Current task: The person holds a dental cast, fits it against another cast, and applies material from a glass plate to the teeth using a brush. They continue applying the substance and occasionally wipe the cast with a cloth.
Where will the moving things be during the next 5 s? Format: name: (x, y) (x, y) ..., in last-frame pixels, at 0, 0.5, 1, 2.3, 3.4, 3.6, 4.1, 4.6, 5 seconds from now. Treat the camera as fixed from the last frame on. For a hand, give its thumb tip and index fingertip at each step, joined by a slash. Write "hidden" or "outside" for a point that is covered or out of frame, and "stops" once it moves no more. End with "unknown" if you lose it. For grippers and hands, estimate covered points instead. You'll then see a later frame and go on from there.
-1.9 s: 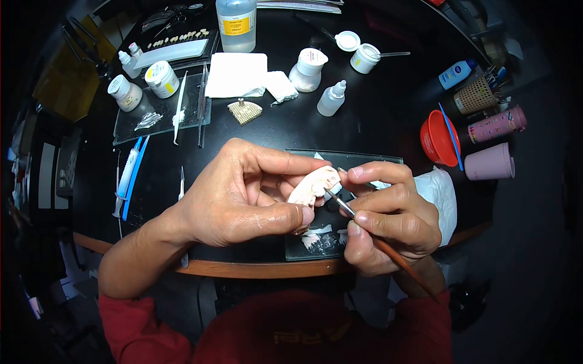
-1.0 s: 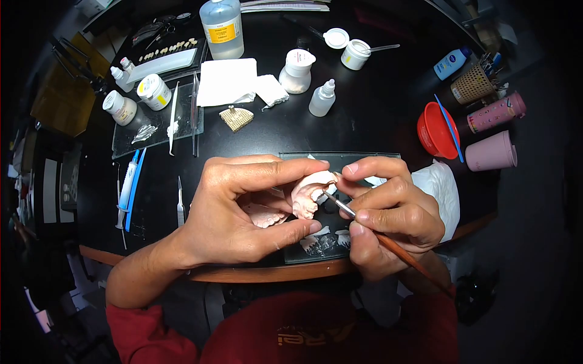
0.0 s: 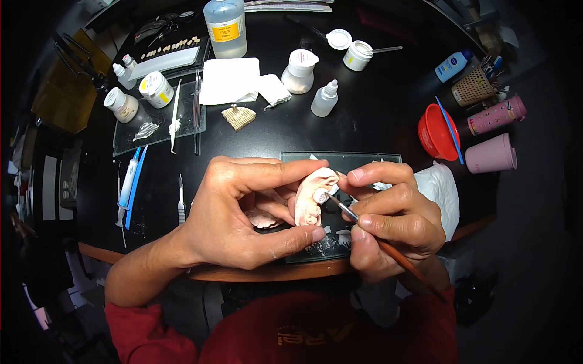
pale pink half-arch dental cast: (312, 194) (308, 194) (306, 196) (309, 194) (303, 196) (303, 197) (299, 192) (302, 178) (300, 193)
wooden-handled brush: (384, 247) (387, 243) (386, 241) (384, 246) (382, 247) (382, 247) (382, 249) (398, 231) (387, 240)
left hand: (315, 232)/(325, 164) (308, 232)/(322, 163) (305, 230)/(323, 163) (313, 234)/(322, 167) (304, 230)/(321, 165) (305, 232)/(321, 163) (300, 226)/(314, 163) (301, 210)/(314, 159) (303, 229)/(315, 167)
right hand: (356, 227)/(358, 221) (358, 223)/(359, 217) (349, 223)/(358, 219) (345, 231)/(356, 223) (352, 225)/(350, 222) (345, 228)/(351, 224) (348, 228)/(355, 226) (366, 216)/(373, 205) (347, 220)/(357, 219)

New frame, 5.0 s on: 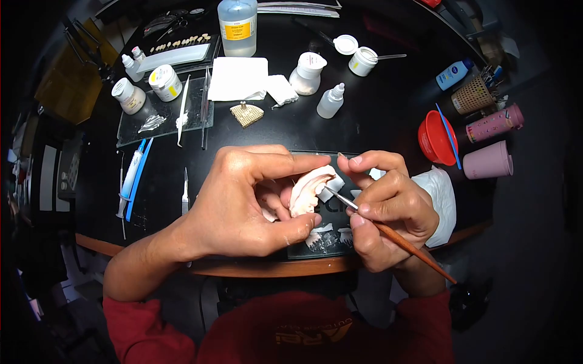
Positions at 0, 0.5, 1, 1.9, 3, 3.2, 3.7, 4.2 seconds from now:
pale pink half-arch dental cast: (308, 187) (307, 194) (307, 195) (294, 205) (308, 178) (301, 154) stops
wooden-handled brush: (390, 234) (384, 239) (383, 240) (373, 247) (418, 234) (375, 281) (357, 284) (358, 284)
left hand: (310, 222)/(323, 163) (310, 229)/(325, 168) (310, 229)/(325, 169) (295, 230)/(316, 176) (299, 215)/(318, 160) (298, 189)/(307, 138) (299, 186)/(304, 133) (303, 190)/(308, 135)
right hand: (352, 215)/(363, 213) (349, 220)/(357, 215) (346, 222)/(354, 218) (337, 223)/(340, 222) (391, 220)/(402, 214) (349, 256)/(352, 263) (338, 260)/(338, 264) (338, 262)/(338, 264)

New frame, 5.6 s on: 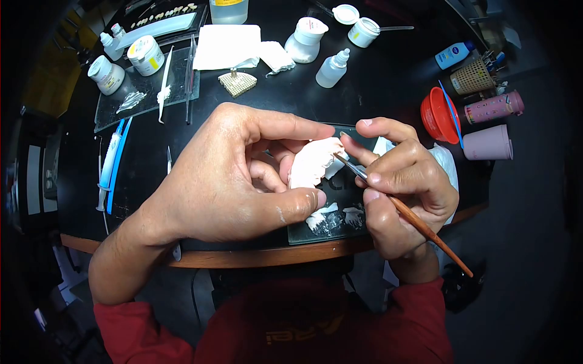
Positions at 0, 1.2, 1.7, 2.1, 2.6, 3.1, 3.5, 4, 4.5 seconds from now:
pale pink half-arch dental cast: (312, 161) (311, 163) (313, 162) (312, 162) (314, 163) (313, 163) (312, 164) (311, 153) (317, 148)
wooden-handled brush: (404, 213) (393, 227) (397, 226) (392, 229) (398, 227) (395, 228) (392, 231) (501, 186) (504, 185)
left hand: (310, 202)/(324, 140) (309, 203)/(320, 140) (308, 206)/(323, 139) (309, 206)/(323, 139) (308, 207)/(322, 141) (305, 207)/(322, 141) (310, 208)/(323, 142) (309, 193)/(326, 125) (319, 195)/(333, 121)
right hand: (374, 185)/(370, 182) (360, 197)/(363, 192) (360, 198)/(365, 193) (353, 200)/(358, 196) (361, 200)/(367, 196) (362, 202)/(365, 199) (357, 205)/(360, 202) (473, 135)/(481, 132) (481, 164)/(485, 158)

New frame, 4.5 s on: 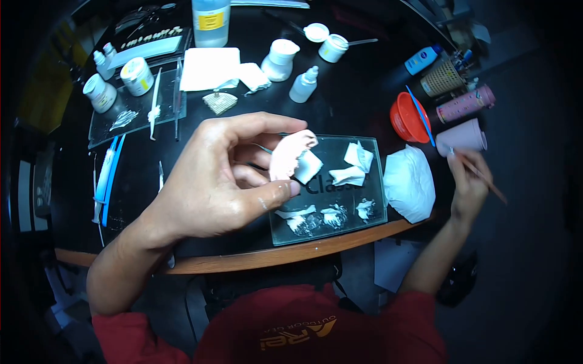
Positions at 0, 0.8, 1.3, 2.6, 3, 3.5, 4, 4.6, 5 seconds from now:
pale pink half-arch dental cast: (290, 154) (296, 155) (285, 141) (289, 156) (289, 157) (286, 161) (283, 162) (280, 164) (286, 162)
wooden-handled brush: (476, 173) (406, 214) (380, 224) (374, 202) (374, 202) (371, 204) (368, 204) (365, 205) (377, 202)
left hand: (293, 192)/(303, 130) (300, 192)/(310, 124) (289, 176)/(295, 112) (289, 188)/(305, 124) (289, 191)/(302, 126) (287, 198)/(299, 132) stops
right hand: (451, 157)/(455, 151) (371, 195)/(385, 188) (343, 209)/(351, 202) (342, 179)/(343, 171) (343, 181)/(345, 173) (340, 181)/(339, 173) (336, 185)/(336, 175) (333, 187)/(333, 178) (347, 183)/(344, 173)

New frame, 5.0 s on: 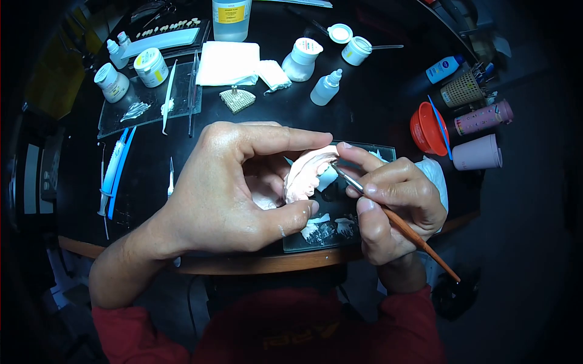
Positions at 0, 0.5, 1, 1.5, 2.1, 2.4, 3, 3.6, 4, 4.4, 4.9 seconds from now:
pale pink half-arch dental cast: (306, 171) (306, 171) (302, 172) (309, 169) (312, 167) (315, 165) (322, 162) (319, 153) (314, 166) (306, 160) (312, 168)
wooden-handled brush: (397, 221) (394, 224) (388, 227) (397, 225) (403, 221) (402, 221) (411, 223) (411, 243) (411, 212) (418, 211) (410, 179)
left hand: (304, 210)/(321, 143) (303, 209)/(324, 142) (301, 212)/(320, 142) (305, 203)/(327, 140) (312, 207)/(329, 138) (313, 202)/(329, 133) (322, 198)/(330, 134) (321, 190)/(324, 131) (320, 208)/(328, 138) (317, 199)/(315, 136) (320, 207)/(320, 150)
right hand: (368, 198)/(367, 189) (362, 201)/(364, 192) (352, 204)/(353, 196) (367, 198)/(367, 192) (374, 197)/(373, 191) (370, 194)/(369, 190) (386, 203)/(393, 190) (367, 217)/(380, 211) (370, 203)/(381, 194) (383, 201)/(388, 187) (377, 162)/(380, 159)

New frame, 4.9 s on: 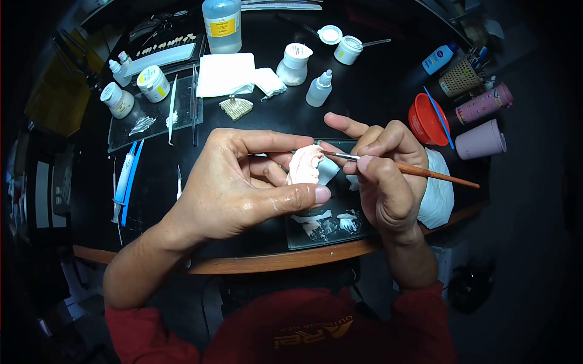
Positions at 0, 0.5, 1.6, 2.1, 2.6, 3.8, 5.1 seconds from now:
pale pink half-arch dental cast: (305, 166) (308, 166) (306, 173) (294, 149) (286, 138) (297, 148) (319, 168)
wooden-handled brush: (401, 168) (407, 192) (399, 212) (439, 178) (368, 191) (403, 158) (412, 162)
small crumpled white tissue: (353, 182) (353, 182) (353, 182) (353, 182) (353, 182) (357, 144) (352, 122)
left hand: (313, 201)/(313, 148) (301, 201)/(314, 147) (305, 213)/(316, 148) (299, 182)/(303, 122) (292, 171)/(294, 111) (301, 187)/(306, 127) (304, 188)/(313, 153)
right hand: (367, 155)/(368, 151) (369, 175)/(368, 171) (362, 189)/(360, 184) (418, 143)/(412, 124) (334, 181)/(347, 164) (367, 144)/(376, 139) (359, 135)/(386, 131)

